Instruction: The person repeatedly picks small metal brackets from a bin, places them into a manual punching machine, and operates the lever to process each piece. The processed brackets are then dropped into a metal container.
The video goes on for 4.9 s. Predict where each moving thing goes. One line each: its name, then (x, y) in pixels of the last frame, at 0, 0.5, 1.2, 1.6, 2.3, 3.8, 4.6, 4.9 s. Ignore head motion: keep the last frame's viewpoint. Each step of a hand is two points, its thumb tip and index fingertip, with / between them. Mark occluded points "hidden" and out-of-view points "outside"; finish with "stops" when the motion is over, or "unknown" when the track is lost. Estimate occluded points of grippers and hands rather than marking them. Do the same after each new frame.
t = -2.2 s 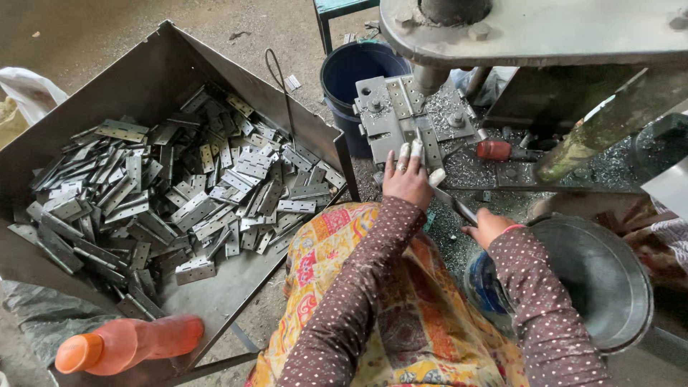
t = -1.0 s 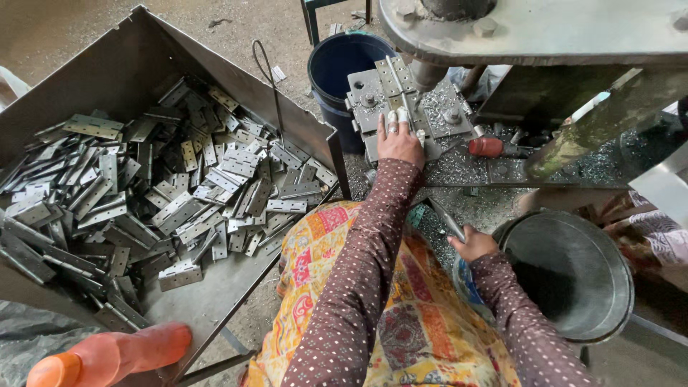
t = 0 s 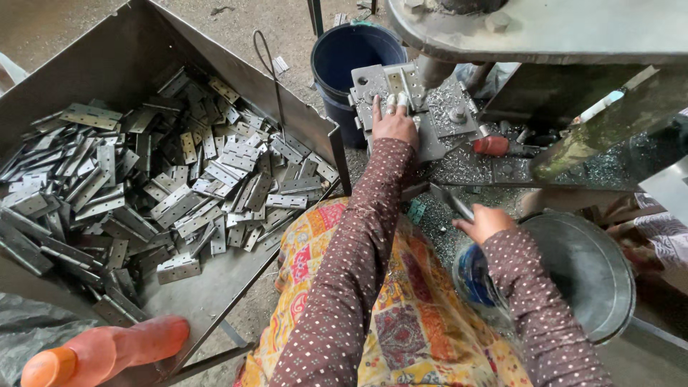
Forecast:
metal lever handle: (459, 206) (463, 202) (465, 205) (463, 204) (462, 201) (458, 221) (469, 219) (478, 206)
small steel hinge bracket: (404, 88) (412, 108) (411, 139) (392, 123) (414, 122) (413, 100) (408, 85) (408, 85)
left hand: (410, 129)/(406, 135) (417, 150)/(410, 153) (406, 142)/(399, 129) (407, 147)/(407, 125) (424, 147)/(414, 143) (416, 141)/(413, 145) (364, 151)/(359, 134) (262, 176)/(245, 166)
right hand: (455, 228)/(475, 225) (466, 199)/(483, 198) (476, 187)/(496, 178) (475, 187)/(494, 178) (466, 199)/(488, 185) (453, 236)/(468, 234) (459, 227)/(478, 225) (471, 221)/(494, 216)

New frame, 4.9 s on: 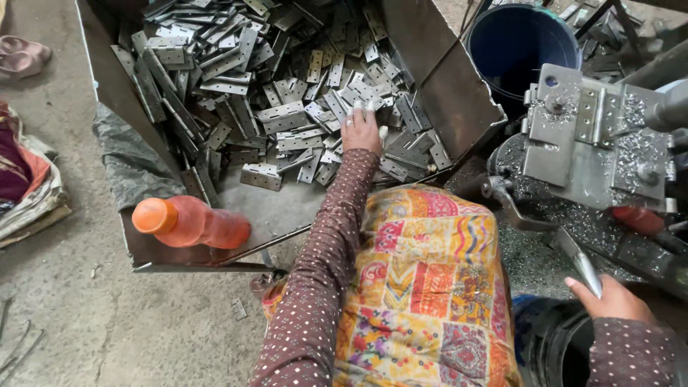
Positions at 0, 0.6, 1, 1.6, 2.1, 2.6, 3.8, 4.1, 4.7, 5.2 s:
metal lever handle: (584, 269) (585, 271) (580, 262) (574, 259) (568, 259) (553, 266) (561, 260) (534, 270) (587, 257) (577, 255)
small steel hinge bracket: hidden (356, 84) (455, 108) (554, 166) (571, 152) (571, 154) (583, 119) (576, 116) (580, 201) (552, 140)
left hand: (381, 130)/(370, 112) (363, 97)/(363, 89) (452, 100)/(445, 75) (547, 197)/(547, 177) (572, 183)/(566, 169) (574, 182)/(568, 170) (572, 165)/(557, 165) (570, 158)/(557, 157) (580, 217)/(590, 204) (562, 182)/(570, 164)
right hand: (570, 280)/(594, 286) (569, 281)/(589, 292) (566, 273)/(591, 281) (558, 273)/(583, 279) (556, 274)/(578, 278) (543, 280)/(561, 284) (547, 275)/(567, 284) (527, 281)/(540, 286) (596, 256)/(614, 257) (594, 256)/(611, 258)

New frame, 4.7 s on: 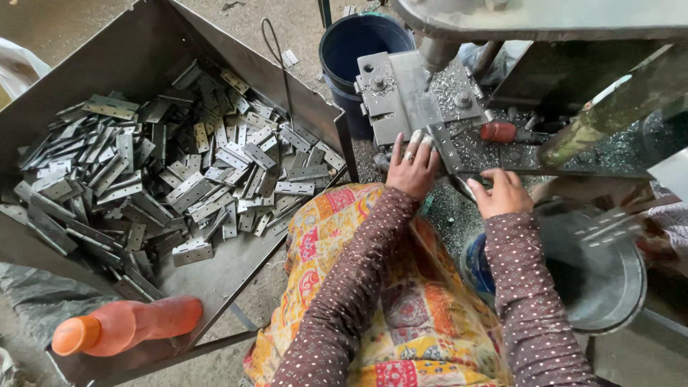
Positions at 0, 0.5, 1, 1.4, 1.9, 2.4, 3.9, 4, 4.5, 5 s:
metal lever handle: (467, 189) (461, 191) (462, 191) (462, 199) (465, 196) (462, 207) (480, 197) (481, 198) (483, 200) (477, 198)
small steel hinge bracket: (440, 148) (400, 112) (421, 118) (418, 114) (417, 105) (413, 102) (413, 76) stops
left hand: (435, 163)/(434, 150) (415, 142)/(413, 125) (423, 146)/(415, 139) (420, 135)/(412, 127) (421, 133)/(412, 120) (417, 125)/(411, 121) (275, 171)/(256, 156) (265, 168)/(243, 153) (262, 161)/(256, 158) (248, 180)/(242, 172)
right hand: (470, 185)/(486, 179) (470, 186)/(486, 180) (469, 188)/(484, 184) (457, 210)/(475, 202) (458, 217)/(477, 211) (457, 220)/(475, 212) (474, 213)/(500, 210) (475, 214)/(501, 214) (477, 217)/(499, 213) (470, 215)/(494, 212)

